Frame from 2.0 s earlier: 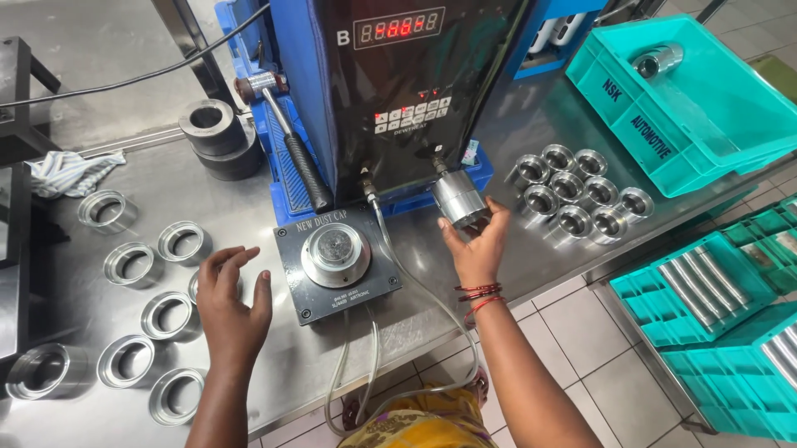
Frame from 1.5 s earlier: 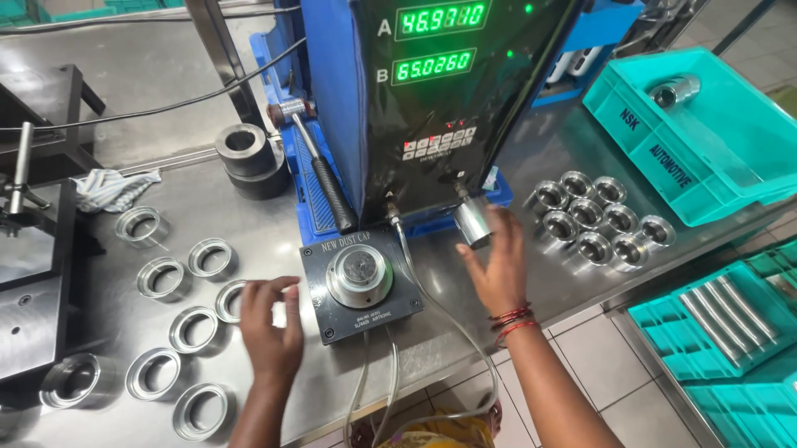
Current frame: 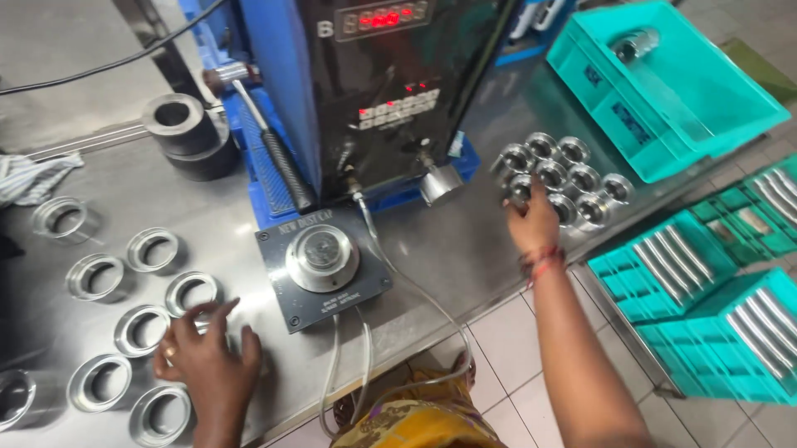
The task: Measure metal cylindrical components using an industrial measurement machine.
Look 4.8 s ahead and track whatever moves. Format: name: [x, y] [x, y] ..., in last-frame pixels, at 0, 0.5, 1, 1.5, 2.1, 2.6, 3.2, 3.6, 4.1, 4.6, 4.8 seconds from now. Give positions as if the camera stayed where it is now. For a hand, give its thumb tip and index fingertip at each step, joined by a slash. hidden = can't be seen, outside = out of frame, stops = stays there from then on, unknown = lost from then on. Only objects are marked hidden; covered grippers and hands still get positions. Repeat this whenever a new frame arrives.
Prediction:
shiny steel ring: [321, 250] [321, 250] [321, 250] [321, 250] [335, 251] [304, 223] [250, 317] [207, 325] [199, 330] [189, 336] [189, 336]
shiny steel ring: [522, 190] [479, 233] [455, 192] [450, 194] [455, 195] [398, 244] [326, 253] stops
shiny steel ring: [560, 209] [560, 209] [560, 209] [560, 209] [560, 209] [560, 209] [560, 209] [532, 240] [452, 198] stops
left hand: [249, 340]/[235, 314] [280, 291]/[279, 274] [245, 305]/[249, 294] [295, 277]/[280, 256] [353, 275]/[323, 218] [346, 247]/[297, 184] [277, 330]/[243, 291] [241, 334]/[200, 300] [250, 319]/[238, 297] [264, 307]/[253, 288] [284, 290]/[272, 268]
right hand: [506, 203]/[530, 177] [461, 246]/[488, 217] [439, 210]/[476, 191] [443, 209]/[465, 192] [454, 196]/[467, 194] [395, 272]/[402, 217] [390, 255]/[404, 213] [517, 250]/[541, 234] [427, 214]/[477, 194] [440, 211]/[482, 180] [479, 189]/[474, 192]

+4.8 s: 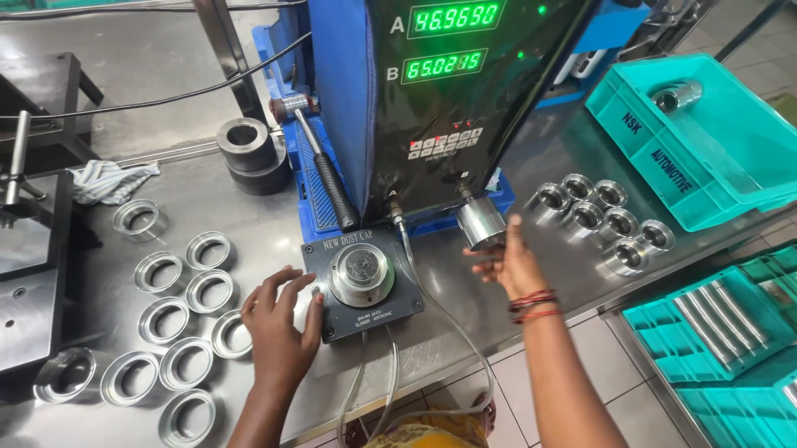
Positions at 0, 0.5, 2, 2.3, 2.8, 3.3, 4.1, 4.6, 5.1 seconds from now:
shiny steel ring: [361, 269] [367, 264] [259, 285] stops
shiny steel ring: [482, 224] [491, 280] [359, 266] [359, 266] [359, 266] [359, 266] [280, 261] [287, 328] [262, 285]
shiny steel ring: [585, 217] [585, 217] [512, 260] [478, 227] [478, 226] [481, 225] [365, 261] [362, 268] [362, 268]
shiny steel ring: [550, 199] [550, 199] [550, 199] [550, 199] [550, 199] [550, 199] [550, 199] [550, 199] [546, 247]
left hand: [319, 299]/[310, 277] [380, 288]/[349, 230] [265, 311]/[276, 279] [270, 306]/[282, 277] [269, 309]/[278, 279] [311, 277]/[313, 256] [310, 276]/[260, 224] [309, 347]/[285, 299] [276, 308]/[278, 279]
right hand: [511, 220]/[505, 222] [500, 274]/[492, 260] [495, 269]/[521, 248] [457, 244]/[505, 224] [501, 229]/[487, 233] [501, 220]/[500, 217] [348, 291]/[366, 222] [408, 270]/[423, 221] [532, 258]/[569, 237]

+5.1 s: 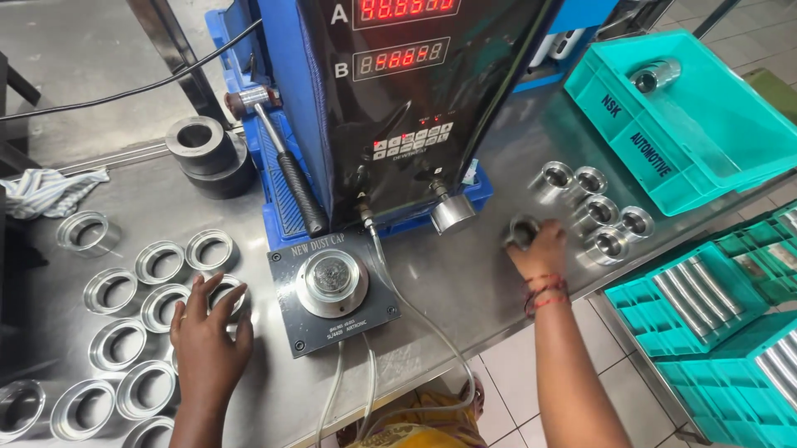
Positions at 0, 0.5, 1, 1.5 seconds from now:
shiny steel ring: [523, 233] [466, 241] [461, 216] [456, 219]
left hand: [244, 319]/[243, 288] [239, 318]/[236, 298] [228, 323]/[226, 304] [254, 298]/[262, 290]
right hand: [509, 245]/[545, 221] [440, 252]/[486, 224] [451, 226]/[480, 216] [485, 213]/[449, 228]

